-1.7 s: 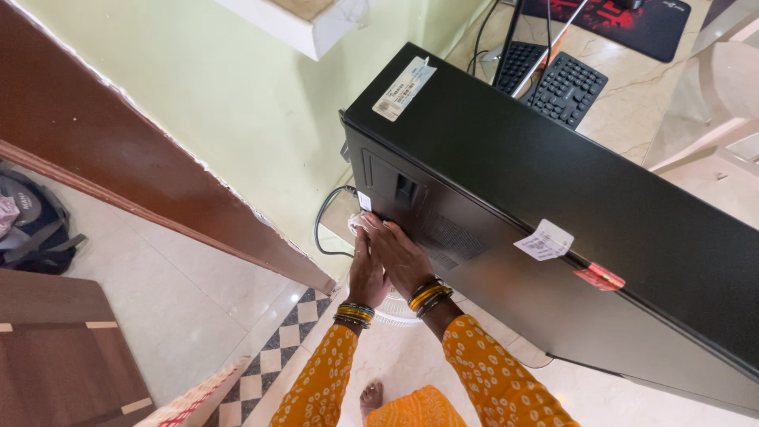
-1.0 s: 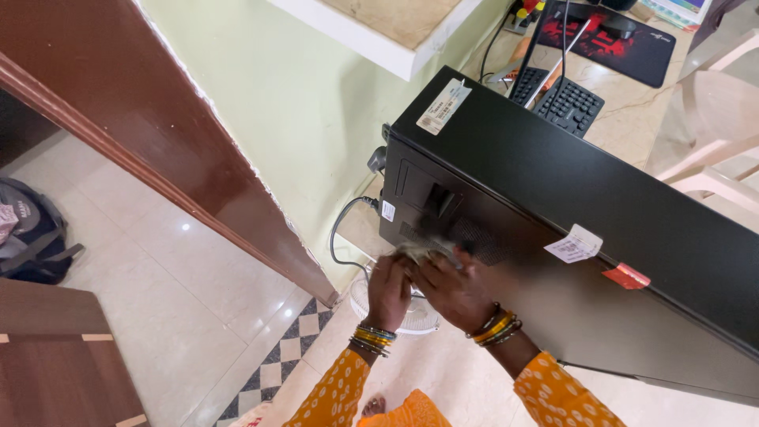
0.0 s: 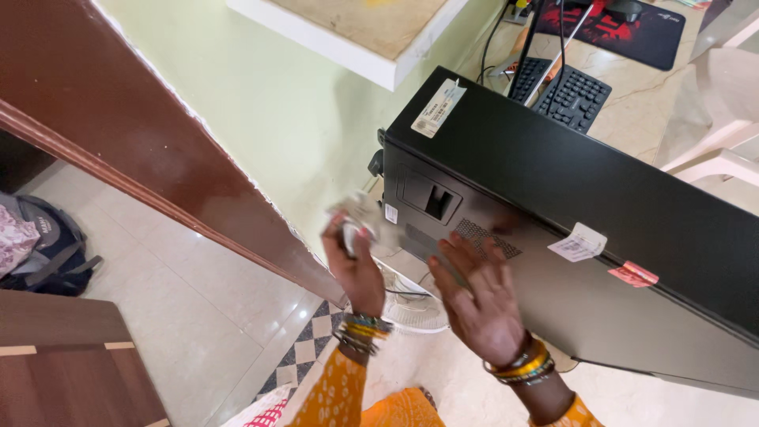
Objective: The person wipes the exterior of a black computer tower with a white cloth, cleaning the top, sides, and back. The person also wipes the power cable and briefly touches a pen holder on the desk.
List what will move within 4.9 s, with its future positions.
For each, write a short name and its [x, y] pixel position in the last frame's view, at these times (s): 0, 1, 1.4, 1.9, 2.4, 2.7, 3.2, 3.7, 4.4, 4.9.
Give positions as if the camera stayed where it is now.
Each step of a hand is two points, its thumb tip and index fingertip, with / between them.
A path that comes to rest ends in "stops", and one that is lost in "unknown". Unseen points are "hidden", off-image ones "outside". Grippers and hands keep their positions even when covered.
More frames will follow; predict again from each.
white cloth: [359, 218] [361, 175] [361, 181] [374, 169] [362, 189] [373, 174] [363, 211] [371, 226] [361, 225] [362, 222]
left hand: [362, 231]/[346, 215] [366, 186]/[359, 176] [366, 193]/[363, 171] [375, 182]/[375, 167] [366, 193]/[360, 177] [373, 187]/[367, 172] [362, 219]/[357, 202] [374, 240]/[378, 223] [363, 243]/[364, 217] [356, 233]/[363, 218]
right hand: [438, 280]/[432, 260] [501, 233]/[521, 201] [491, 235]/[519, 210] [494, 237]/[528, 215] [495, 232]/[527, 213] [494, 230]/[526, 211] [487, 230]/[521, 211] [483, 233]/[517, 214] [380, 266]/[393, 249] [362, 244]/[361, 222]

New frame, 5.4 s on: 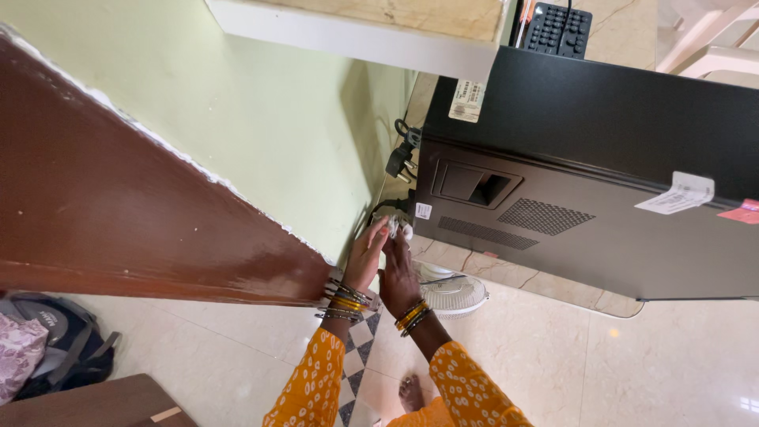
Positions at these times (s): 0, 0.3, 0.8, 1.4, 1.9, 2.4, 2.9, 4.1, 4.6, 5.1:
white cloth: [394, 223] [395, 223] [384, 216] [363, 244] [373, 225] [355, 263] [384, 295] [462, 372] [488, 361] [422, 234]
black power cable: [363, 225] [367, 240] [378, 231] [366, 251] [369, 273] [363, 292] [379, 283] [386, 320] [404, 321] [384, 296]
left hand: [383, 229]/[385, 215] [385, 223]/[384, 209] [388, 219]/[372, 195] [366, 263]/[350, 250] [355, 277]/[357, 275] [353, 291]/[369, 292] [374, 282]/[377, 293] [384, 307]/[392, 320] [405, 316]/[415, 323] [383, 281]/[395, 285]
right hand: [392, 268]/[385, 231] [380, 252]/[391, 219] [369, 235]/[370, 217] [361, 259]/[357, 250] [359, 237]/[373, 223] [350, 263]/[356, 266] [383, 299]/[384, 293] [464, 380]/[461, 369] [495, 370]/[492, 351] [430, 269]/[416, 250]

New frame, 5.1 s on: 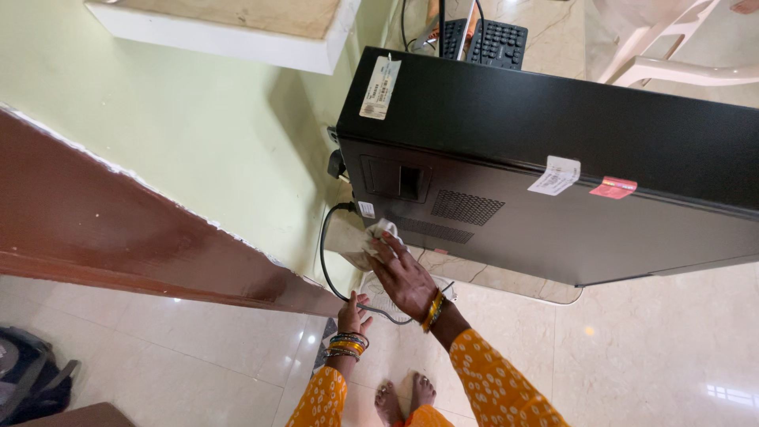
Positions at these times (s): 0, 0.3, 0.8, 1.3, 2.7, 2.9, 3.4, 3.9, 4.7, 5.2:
white cloth: [379, 237] [369, 235] [382, 249] [399, 247] [513, 268] [512, 276] [562, 269] [425, 254] [356, 228] [367, 233]
black power cable: [355, 304] [352, 294] [349, 263] stops
left hand: [352, 288]/[365, 292] [351, 284]/[359, 285] [365, 263]/[363, 255] [391, 257]/[390, 248] [499, 278]/[503, 267] [492, 281]/[493, 263] [440, 276]/[436, 251] [385, 248]/[376, 227] [366, 240]/[362, 231] [372, 242]/[355, 222]
right hand: [389, 271]/[374, 253] [385, 255]/[364, 234] [392, 271]/[382, 255] [407, 271]/[400, 253] [513, 285]/[529, 267] [521, 281]/[530, 269] [603, 272]/[608, 262] [457, 255]/[443, 245] [404, 250]/[409, 234] [388, 269]/[398, 246]

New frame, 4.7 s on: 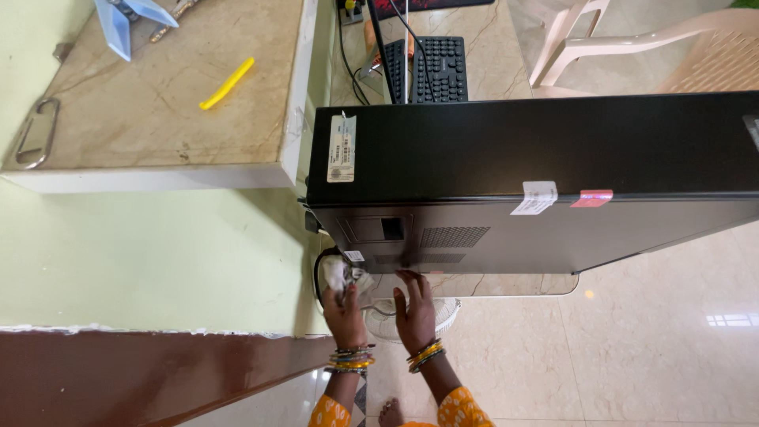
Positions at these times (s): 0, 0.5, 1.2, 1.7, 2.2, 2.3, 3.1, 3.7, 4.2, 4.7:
white cloth: [343, 276] [355, 278] [344, 273] [334, 276] [361, 300] [346, 293] [329, 299] [317, 295] [347, 329] [356, 341]
black power cable: [323, 305] [323, 305] [323, 305] [323, 305] [323, 305] [323, 305] [323, 305] [316, 317] [325, 323] [338, 328]
left hand: [356, 286]/[350, 278] [363, 286]/[340, 271] [341, 275]/[338, 252] [336, 284]/[325, 261] [350, 278]/[352, 275] [340, 281]/[341, 279] [334, 318]/[323, 295] [324, 348]/[310, 327] [326, 315]/[333, 314] [336, 328]/[340, 330]
right hand: [397, 289]/[398, 272] [385, 310]/[389, 284] [380, 318]/[388, 287] [381, 320]/[389, 286] [383, 324]/[392, 287] [383, 325]/[392, 288] [371, 324]/[380, 293] [315, 318]/[322, 308] [356, 328]/[351, 321] [355, 351]/[361, 334]

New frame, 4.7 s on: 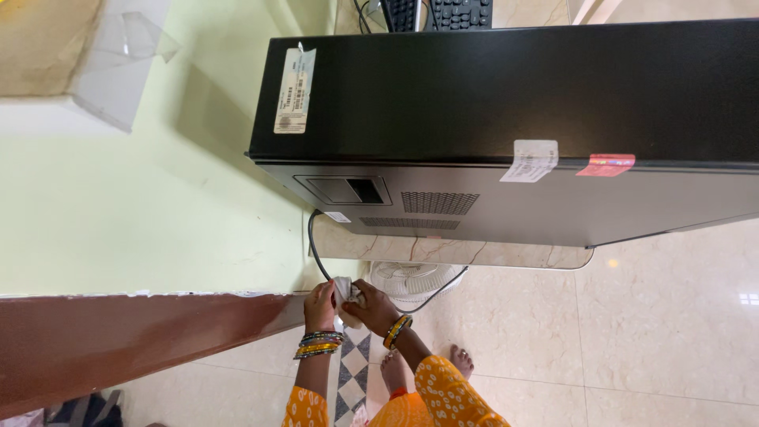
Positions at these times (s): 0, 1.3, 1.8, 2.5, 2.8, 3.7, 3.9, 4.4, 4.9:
white cloth: [346, 297] [508, 302] [515, 300] [307, 100] [433, 97] [478, 57] [347, 84] [657, 129] outside
black power cable: [332, 282] [387, 287] [364, 275] stops
left hand: [331, 281]/[335, 284] [392, 280]/[381, 276] [422, 282]/[408, 263] [430, 292]/[404, 264] [439, 307]/[413, 276] [454, 115]/[437, 92] [343, 142]/[332, 106] [631, 183]/[613, 150] outside
right hand: [345, 307]/[353, 290] [519, 304]/[511, 283] [523, 315]/[523, 277] [315, 203]/[283, 137] [410, 191]/[384, 117] [490, 132]/[455, 71] [368, 156]/[331, 85] [688, 207]/[664, 150] outside

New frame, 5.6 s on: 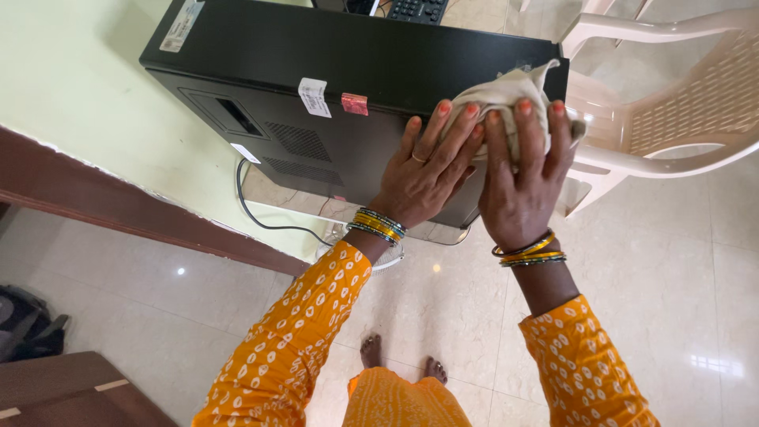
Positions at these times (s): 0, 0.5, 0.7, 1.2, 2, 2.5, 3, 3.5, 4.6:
white cloth: [512, 104] [474, 212] [479, 159] [471, 202] [451, 211] [454, 178] [403, 178] [456, 203] [384, 139]
left hand: [473, 166]/[479, 125] [437, 235]/[454, 211] [463, 210]/[462, 170] [453, 230]/[470, 207] [445, 254]/[441, 219] [463, 224]/[454, 189] [419, 215]/[397, 184] [463, 245]/[452, 213] [381, 166]/[364, 138]
right hand: [495, 144]/[491, 120] [474, 242]/[464, 214] [482, 201]/[474, 174] [478, 235]/[470, 216] [460, 245]/[451, 221] [460, 212]/[455, 189] [418, 214]/[403, 188] [470, 240]/[459, 213] [388, 178]/[376, 147]

